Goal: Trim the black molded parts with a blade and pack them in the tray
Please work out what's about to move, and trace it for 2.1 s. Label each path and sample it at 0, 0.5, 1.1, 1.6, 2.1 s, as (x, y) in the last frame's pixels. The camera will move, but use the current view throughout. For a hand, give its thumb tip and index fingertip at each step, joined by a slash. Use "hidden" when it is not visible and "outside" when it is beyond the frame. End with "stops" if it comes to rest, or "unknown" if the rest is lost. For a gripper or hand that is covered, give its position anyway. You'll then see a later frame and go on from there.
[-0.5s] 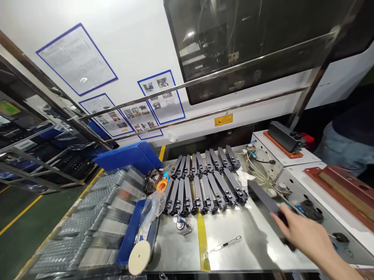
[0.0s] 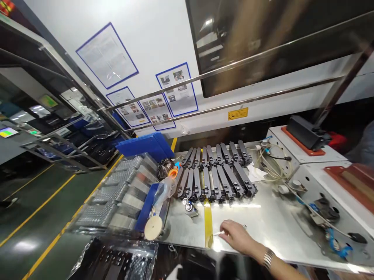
black molded plastic part: (236, 249) outside outside outside outside
metal trimming blade: (223, 232) (210, 236) outside outside (165, 274)
right hand: (216, 240)/(219, 237) (208, 241)/(205, 244) outside unknown

